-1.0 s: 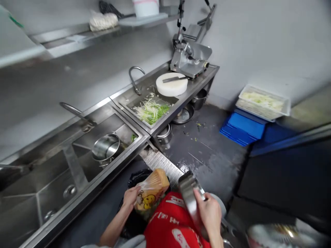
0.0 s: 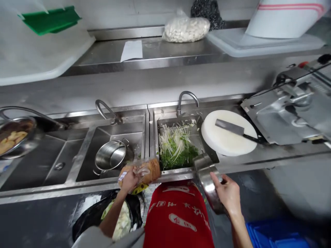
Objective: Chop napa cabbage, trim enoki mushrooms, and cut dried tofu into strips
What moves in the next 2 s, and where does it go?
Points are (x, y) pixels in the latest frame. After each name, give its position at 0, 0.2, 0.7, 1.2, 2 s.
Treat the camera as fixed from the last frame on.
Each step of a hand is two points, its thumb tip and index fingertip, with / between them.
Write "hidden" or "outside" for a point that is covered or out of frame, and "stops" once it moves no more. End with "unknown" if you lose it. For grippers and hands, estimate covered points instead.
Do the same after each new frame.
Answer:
shallow two-handled steel pot: (209, 180) (190, 151) (181, 143) (184, 133) (184, 129)
curved steel faucet: (186, 94) (186, 94) (185, 93) (178, 99) (178, 99)
left hand: (140, 172)/(137, 171) (169, 151)/(166, 149) (179, 154)/(165, 150) (177, 145)/(166, 137) (177, 138)/(168, 129)
right hand: (211, 173)/(215, 183) (187, 154)/(191, 158) (192, 98)/(193, 96) (183, 114)/(184, 117) (189, 142)/(187, 143)

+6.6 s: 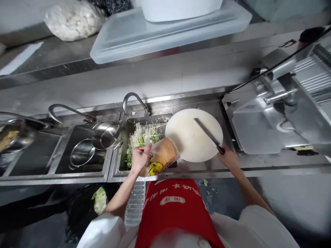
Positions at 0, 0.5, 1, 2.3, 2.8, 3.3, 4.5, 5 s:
plastic bag of dried tofu: (160, 156) (191, 137) (192, 138) (187, 137) (185, 138) (185, 140) (189, 137) (253, 138)
black-handled cleaver: (208, 134) (230, 147) (199, 130) (209, 122) stops
left hand: (151, 143)/(142, 156) (191, 130)/(190, 133) (188, 132)/(188, 135) (167, 141)/(167, 138) (165, 139)/(168, 133) (164, 159)/(163, 159) (196, 129)/(197, 134) (276, 113)/(277, 122)
right hand: (220, 153)/(220, 150) (230, 161)/(228, 169) (202, 148)/(200, 154) (213, 137)/(217, 136) (182, 121)/(182, 122) (189, 120)/(190, 122) (189, 144)/(191, 131) unknown

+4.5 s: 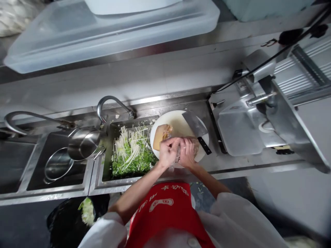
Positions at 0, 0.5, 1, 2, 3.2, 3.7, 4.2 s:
plastic bag of dried tofu: (175, 143) (239, 144) (254, 133) stops
black-handled cleaver: (196, 127) (196, 127) (196, 127) (200, 141) (188, 133) (143, 148) (198, 133)
left hand: (179, 138)/(181, 143) (261, 121)/(261, 129) (170, 148)/(171, 148) (132, 211)/(137, 209) (116, 228)/(122, 226) (125, 218)/(129, 217) (128, 216)/(133, 215)

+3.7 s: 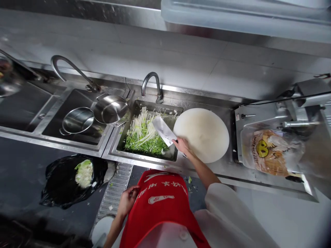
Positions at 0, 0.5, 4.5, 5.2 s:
plastic bag of dried tofu: (270, 152) (270, 152) (257, 147) (260, 148)
black-handled cleaver: (165, 132) (222, 136) (196, 131) (196, 131)
left hand: (139, 189)/(140, 189) (142, 188)/(145, 188) (252, 143)/(252, 146) (246, 162)/(245, 163)
right hand: (174, 140)/(177, 141) (218, 145)/(220, 151) (264, 161)/(262, 165) (265, 159)/(260, 155)

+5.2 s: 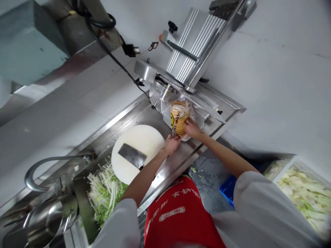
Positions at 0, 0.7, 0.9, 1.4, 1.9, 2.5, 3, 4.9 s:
black-handled cleaver: (133, 156) (133, 156) (133, 156) (133, 156) (133, 156) (133, 156) (134, 157) (144, 159)
stack of dried tofu slices: hidden hidden hidden hidden (184, 126) (145, 161) (117, 187) (136, 168)
left hand: (179, 142)/(181, 141) (184, 139)/(181, 128) (181, 140)/(181, 131) (183, 139)/(181, 129) (186, 131)/(186, 122) (143, 161)/(138, 153) (112, 190)/(116, 188) (125, 165)/(117, 163)
right hand: (185, 127)/(183, 125) (185, 138)/(182, 127) (186, 139)/(184, 128) (184, 138)/(183, 129) (181, 134)/(181, 123) (142, 161)/(144, 160) (142, 177)/(140, 168) (157, 165)/(159, 164)

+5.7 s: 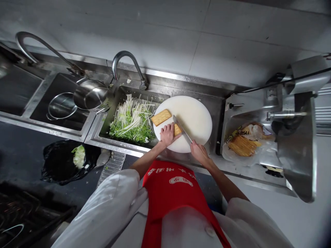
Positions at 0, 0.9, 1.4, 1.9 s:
left hand: (180, 134)/(173, 123) (179, 130)/(179, 131) stops
right hand: (192, 145)/(192, 145) (197, 150)/(198, 151) (193, 145)/(194, 146) (191, 145)/(193, 146)

